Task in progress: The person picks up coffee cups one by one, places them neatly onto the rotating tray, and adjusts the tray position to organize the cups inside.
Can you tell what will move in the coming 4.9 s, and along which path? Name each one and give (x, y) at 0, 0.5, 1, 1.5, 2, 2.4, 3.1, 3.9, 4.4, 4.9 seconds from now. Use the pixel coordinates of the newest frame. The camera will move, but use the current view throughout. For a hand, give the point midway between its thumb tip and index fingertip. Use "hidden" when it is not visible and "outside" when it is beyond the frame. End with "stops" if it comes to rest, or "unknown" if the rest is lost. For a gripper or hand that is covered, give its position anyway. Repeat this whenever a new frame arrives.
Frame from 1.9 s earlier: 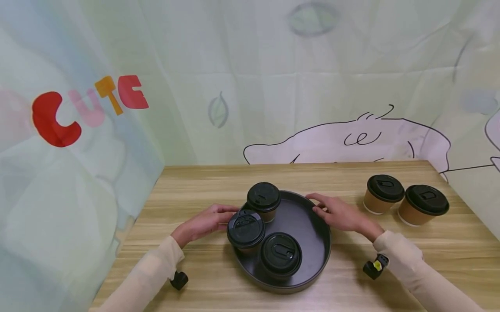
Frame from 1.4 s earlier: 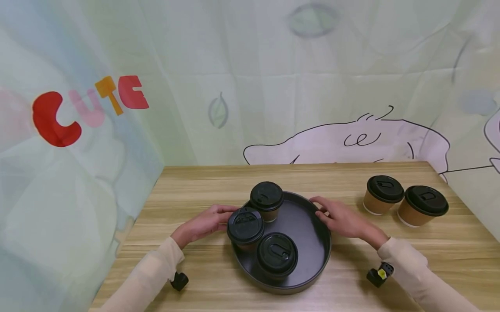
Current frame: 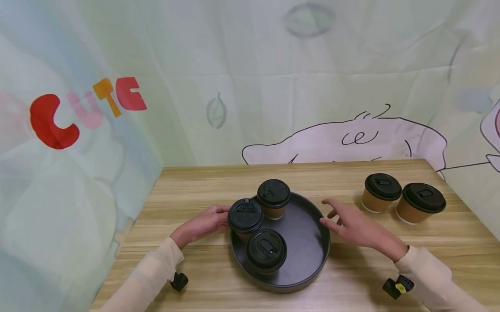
brown coffee cup with black lid: (380, 192) (380, 192) (380, 192) (379, 192) (376, 192) (372, 190) (352, 192) (319, 218) (308, 234) (305, 241)
right hand: (310, 210) (335, 183) (349, 188) (356, 191) (355, 190) (351, 190) (334, 194) (299, 221) (289, 238) (287, 245)

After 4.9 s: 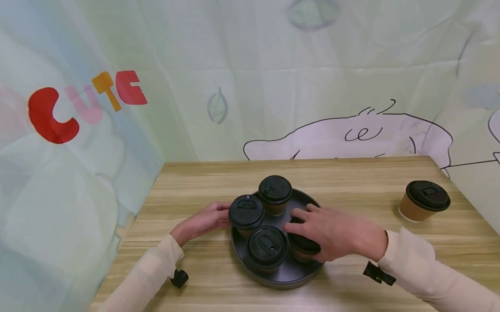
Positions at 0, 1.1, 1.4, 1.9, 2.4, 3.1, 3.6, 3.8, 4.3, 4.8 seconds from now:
brown coffee cup with black lid: (306, 238) (305, 242) (305, 242) (305, 242) (305, 242) (305, 242) (304, 242) (302, 244) (297, 248) (289, 250)
brown coffee cup with black lid: (275, 194) (275, 194) (275, 194) (275, 194) (275, 194) (275, 194) (277, 194) (279, 194) (286, 195) (293, 197)
brown coffee cup with black lid: (247, 216) (247, 216) (247, 216) (247, 216) (247, 216) (247, 216) (247, 214) (248, 212) (251, 206) (257, 201)
brown coffee cup with black lid: (267, 248) (267, 248) (267, 248) (267, 248) (267, 248) (267, 248) (264, 248) (262, 246) (256, 242) (252, 236)
right hand: (288, 242) (284, 248) (282, 246) (302, 192) (299, 197) (293, 198) (297, 200) (300, 202) (307, 209) (312, 219)

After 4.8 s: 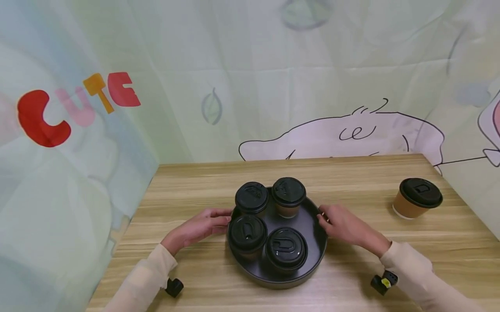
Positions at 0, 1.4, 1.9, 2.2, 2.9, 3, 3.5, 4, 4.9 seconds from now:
brown coffee cup with black lid: (285, 250) (272, 250) stops
brown coffee cup with black lid: (416, 198) (416, 198) (416, 198) (416, 198) (416, 197) (416, 197) (416, 197) (415, 198) (396, 195)
brown coffee cup with black lid: (288, 197) (301, 203) stops
brown coffee cup with black lid: (252, 202) (265, 195) stops
brown coffee cup with black lid: (248, 237) (245, 223) stops
right hand: (308, 218) (314, 227) (359, 189) (379, 183) (392, 189) (392, 189) (392, 190) (391, 190) (372, 188)

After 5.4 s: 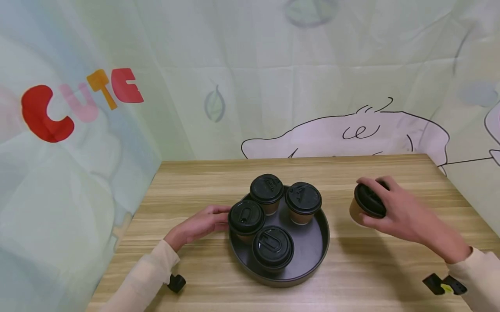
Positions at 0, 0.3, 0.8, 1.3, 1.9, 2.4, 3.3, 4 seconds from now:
brown coffee cup with black lid: (372, 203) (356, 215) (327, 228) (314, 234) stops
right hand: (346, 198) (331, 211) (303, 226) (290, 234) stops

